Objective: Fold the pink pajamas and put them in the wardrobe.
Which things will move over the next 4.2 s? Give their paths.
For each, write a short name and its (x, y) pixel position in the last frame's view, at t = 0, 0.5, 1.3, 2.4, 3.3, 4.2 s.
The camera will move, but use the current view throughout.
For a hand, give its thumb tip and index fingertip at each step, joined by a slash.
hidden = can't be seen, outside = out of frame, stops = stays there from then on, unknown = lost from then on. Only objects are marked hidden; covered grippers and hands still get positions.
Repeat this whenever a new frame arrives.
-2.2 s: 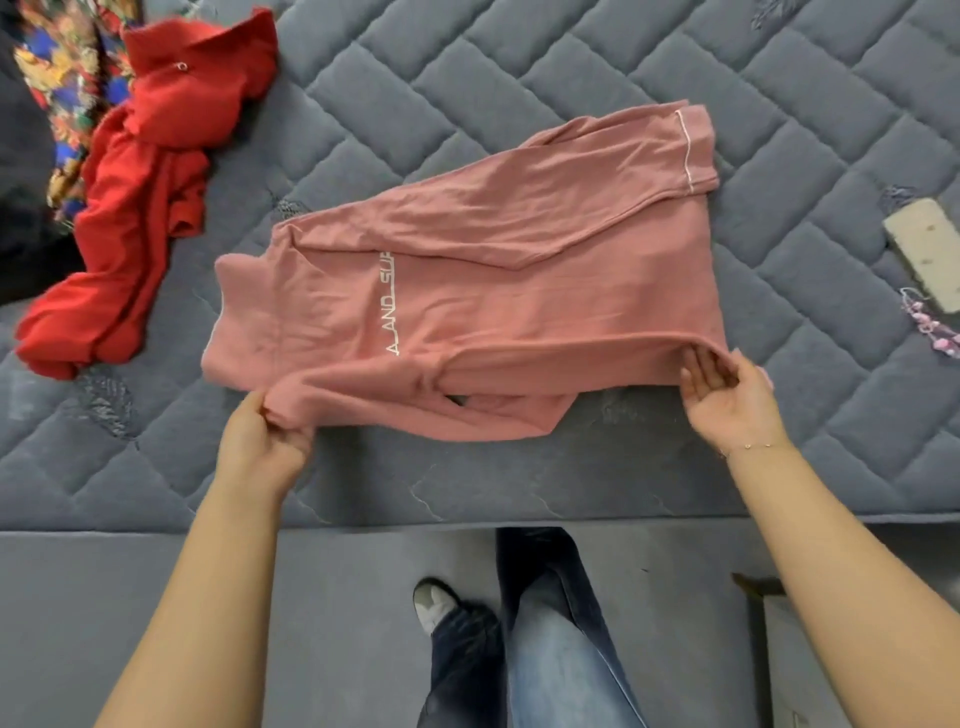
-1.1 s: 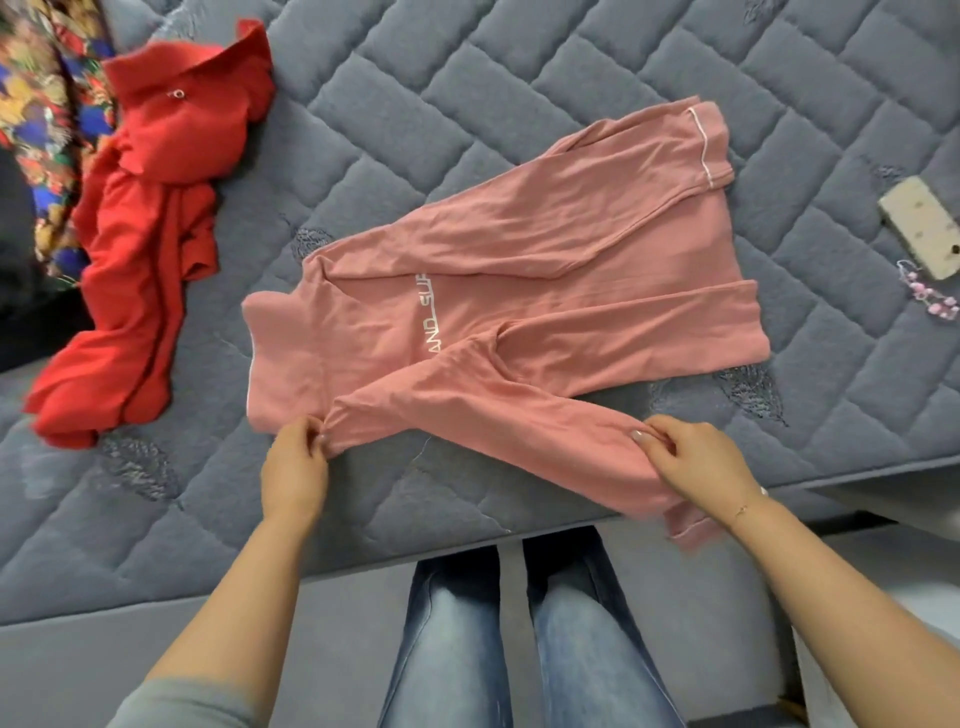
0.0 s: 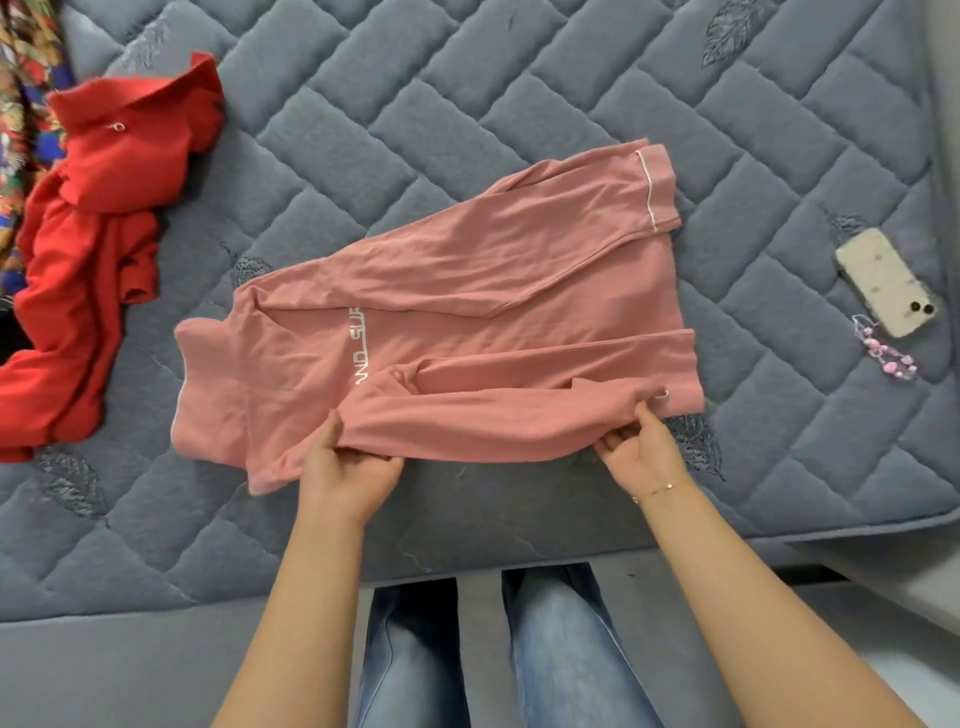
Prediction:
pink pajama top: (458, 338) (449, 328) (451, 321) (460, 334) (458, 339) (463, 309)
left hand: (351, 403)/(379, 398) (341, 370)/(347, 367) (327, 354)/(337, 347) (254, 441)/(261, 448) (464, 246)/(440, 225) (304, 201)/(273, 204)
right hand: (631, 396)/(614, 392) (612, 338)/(608, 343) (610, 268)/(609, 274) (660, 395)/(661, 403) (597, 241)/(606, 248) (569, 197)/(564, 166)

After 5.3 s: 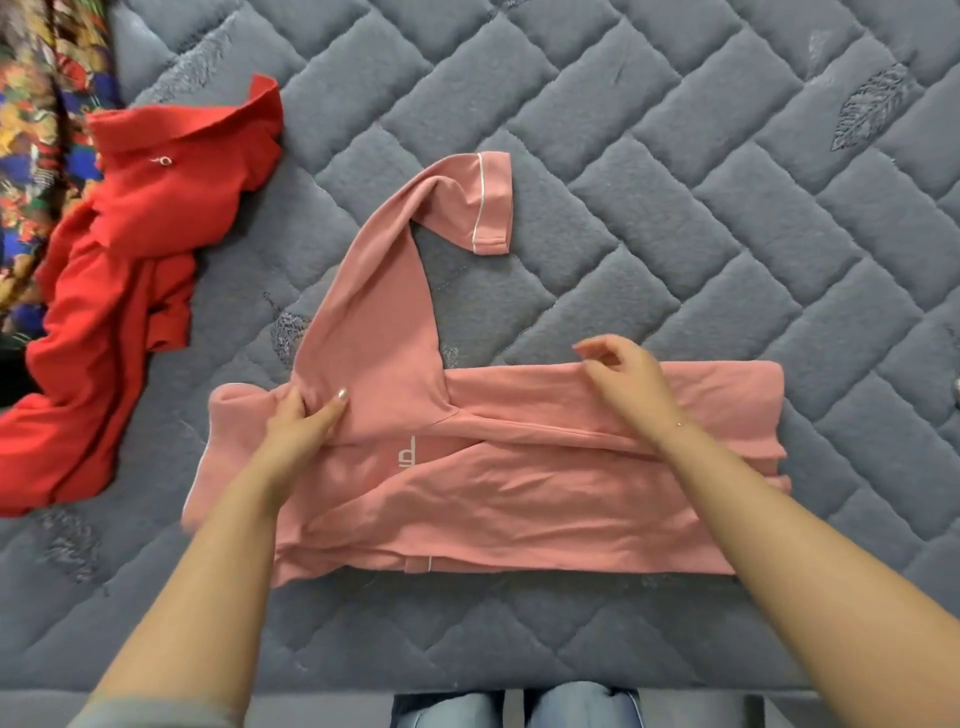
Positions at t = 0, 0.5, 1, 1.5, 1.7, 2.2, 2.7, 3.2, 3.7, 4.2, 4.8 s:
pink pajama top: (487, 458) (453, 465) (442, 464) (444, 503) (458, 509) (492, 505) (511, 480) (503, 473) (500, 463) (511, 472) (520, 476)
left hand: (346, 389)/(332, 377) (332, 389)/(337, 379) (331, 391)/(331, 372) (338, 464)/(341, 430) (333, 509)/(324, 495) (345, 443)/(343, 449) (397, 419)/(387, 397) (465, 456)/(465, 476) (458, 480)/(433, 485) (459, 482)/(400, 484) (551, 413)/(547, 419)
right hand: (590, 369)/(577, 354) (479, 221)/(473, 229) (409, 215)/(415, 208) (573, 453)/(547, 462) (668, 537)/(630, 533) (794, 474)/(775, 470) (797, 497)/(766, 462) (746, 446)/(757, 426) (743, 448)/(760, 440) (757, 470)/(781, 463) (764, 429)/(784, 429)

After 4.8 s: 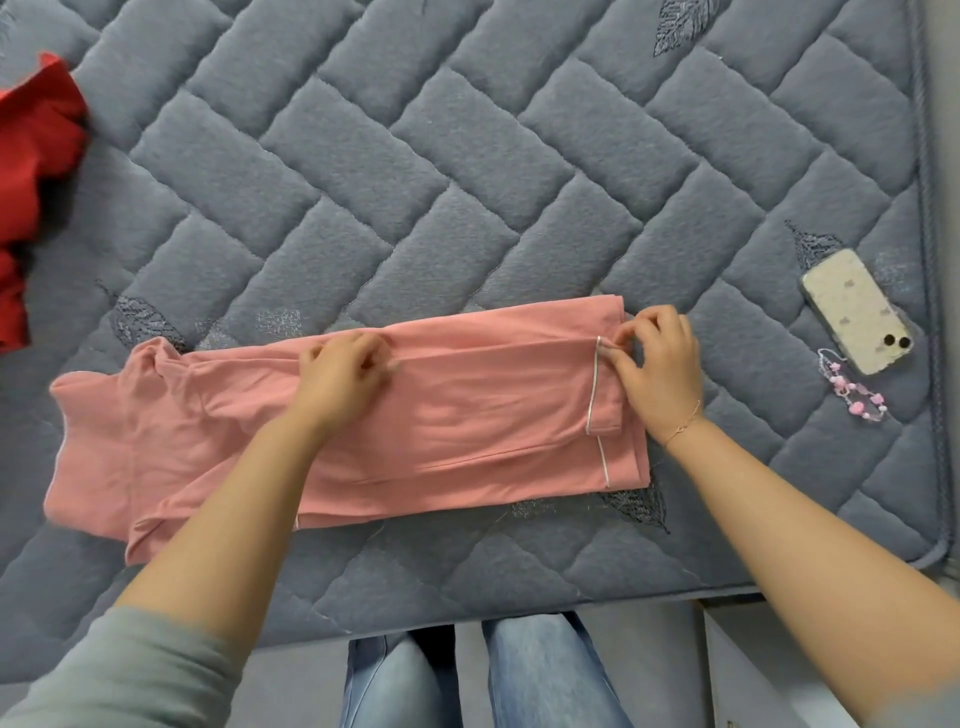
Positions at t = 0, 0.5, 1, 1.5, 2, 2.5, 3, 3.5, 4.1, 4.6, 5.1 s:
pink pajama top: (360, 425) (346, 423) (355, 427) (340, 433) (210, 455) (203, 453) (173, 453) (209, 448) (214, 444) (189, 456) (186, 459)
left hand: (394, 361)/(386, 367) (517, 449)/(516, 373) (540, 448)/(539, 382) (512, 384)/(549, 385) (99, 434)/(181, 416) (183, 455)/(161, 430) (118, 463)/(102, 445) (131, 403)/(154, 380) (209, 459)/(213, 404) (110, 527)/(63, 535) (121, 514)/(137, 503)
right hand: (604, 348)/(621, 346) (583, 373)/(613, 378) (608, 399)/(629, 388) (562, 385)/(533, 384) (167, 426)/(152, 425) (267, 388)/(293, 381) (185, 470)/(166, 462) (264, 468)/(292, 396) (268, 485)/(273, 422) (133, 390)/(136, 349) (121, 415)/(149, 392)

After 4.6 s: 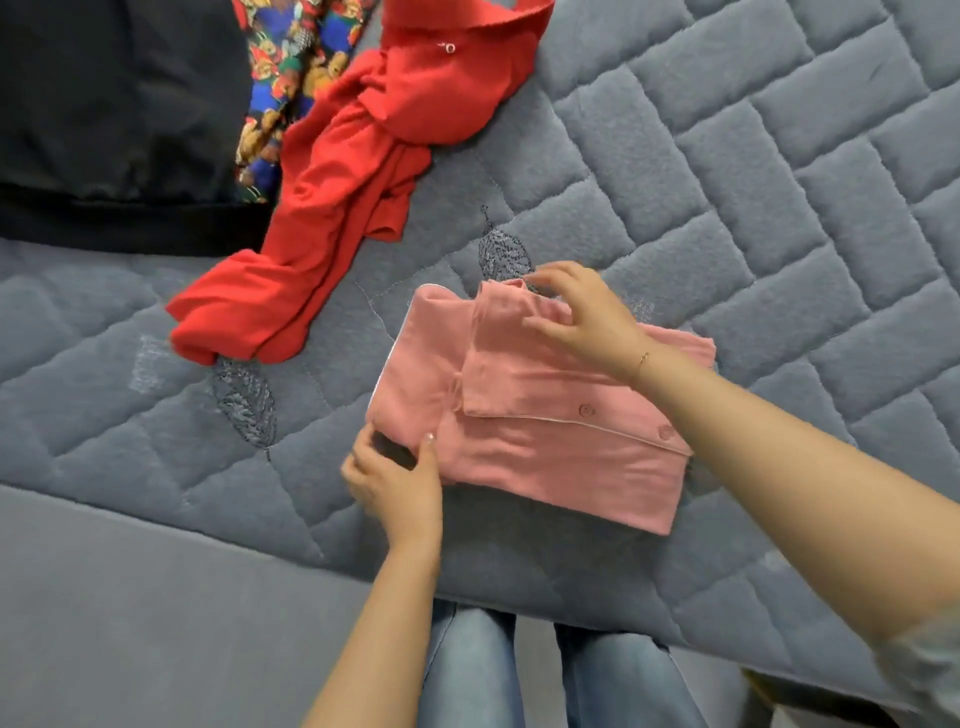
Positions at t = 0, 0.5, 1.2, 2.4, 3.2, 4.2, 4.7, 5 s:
left hand: (429, 442)/(372, 432) (461, 435)/(450, 427) unknown
right hand: (525, 327)/(526, 288) (495, 344)/(506, 330) unknown

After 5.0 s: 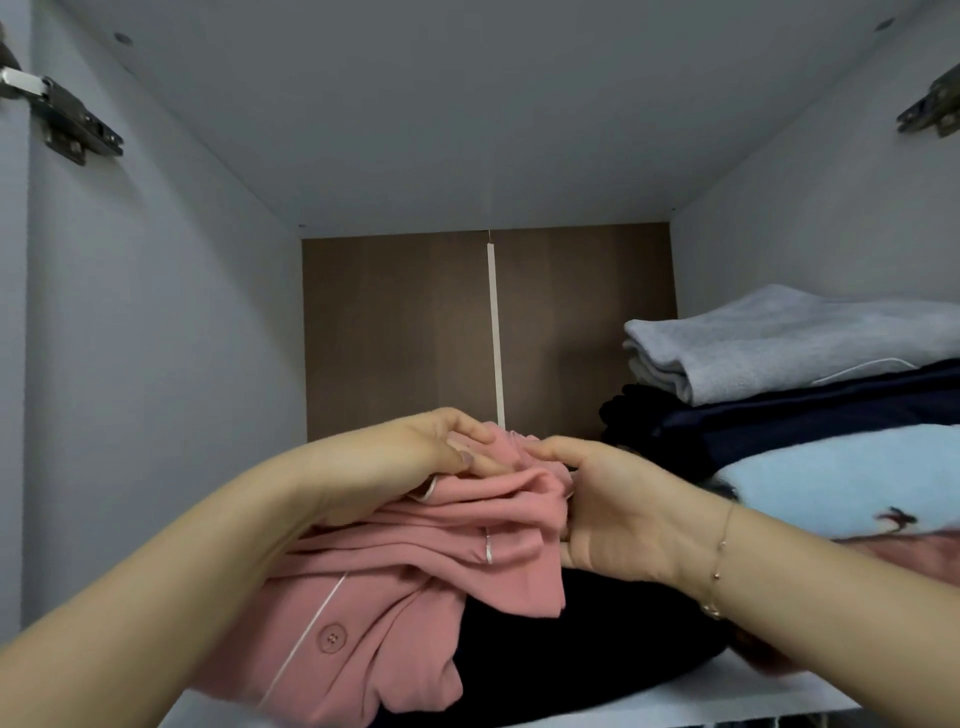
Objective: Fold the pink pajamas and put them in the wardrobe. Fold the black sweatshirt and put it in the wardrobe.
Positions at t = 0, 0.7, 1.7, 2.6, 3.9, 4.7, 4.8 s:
pink pajama top: (398, 578) (396, 460) (502, 464) (541, 513) (533, 519) hidden hidden
left hand: (471, 468)/(499, 448) (325, 369)/(358, 373) (420, 434)/(437, 456) (441, 562)/(445, 525) (430, 642)/(424, 617) unknown
right hand: (510, 448)/(481, 459) (432, 340)/(376, 307) (533, 411)/(542, 417) (656, 562)/(615, 529) (670, 662)/(623, 548) unknown

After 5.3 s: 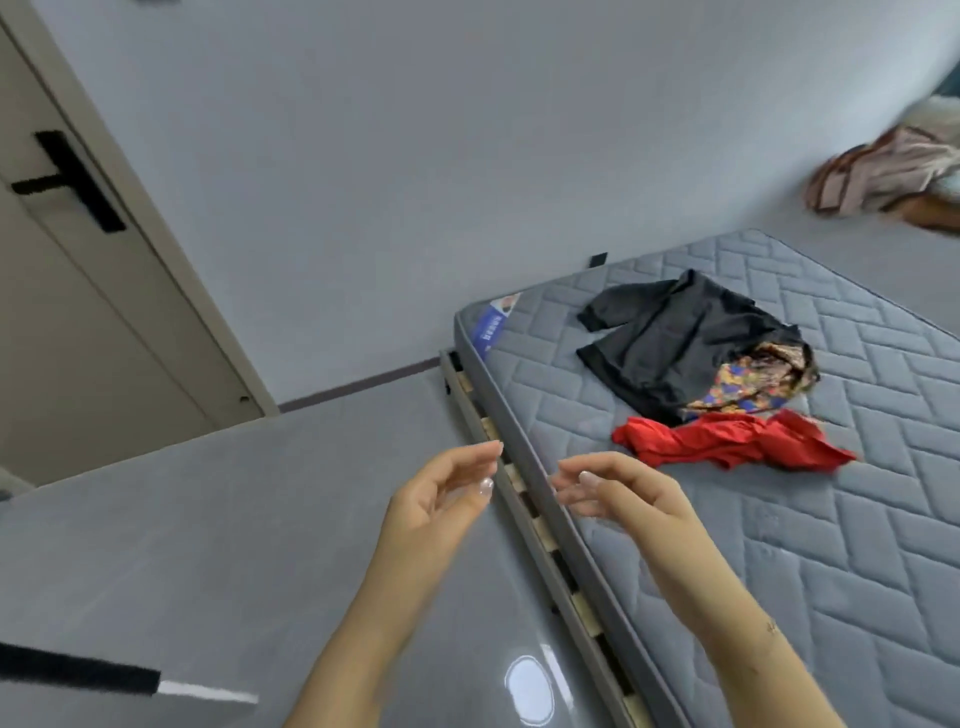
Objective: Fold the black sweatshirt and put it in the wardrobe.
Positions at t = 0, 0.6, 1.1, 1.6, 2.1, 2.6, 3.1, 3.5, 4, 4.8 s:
black sweatshirt with bear-print sleeve: (698, 345) (698, 345) (698, 345) (698, 345) (688, 336) (629, 349) (633, 367) (621, 369) (632, 369) (737, 490)
left hand: (490, 489)/(503, 451) (645, 348)/(661, 338) (671, 342)/(680, 336) (683, 379)/(674, 374) (661, 374)/(662, 372) (576, 393)/(576, 387) (620, 369)/(613, 370) (602, 401)/(603, 395) (630, 371)/(634, 367) (783, 536)/(746, 518)
right hand: (580, 483)/(558, 474) (718, 364)/(706, 355) (711, 357)/(709, 351) (703, 399)/(713, 396) (689, 398)/(693, 397) (654, 396)/(653, 387) (681, 381)/(700, 391) (661, 385)/(663, 380) (680, 379)/(677, 388) (836, 557)/(802, 538)

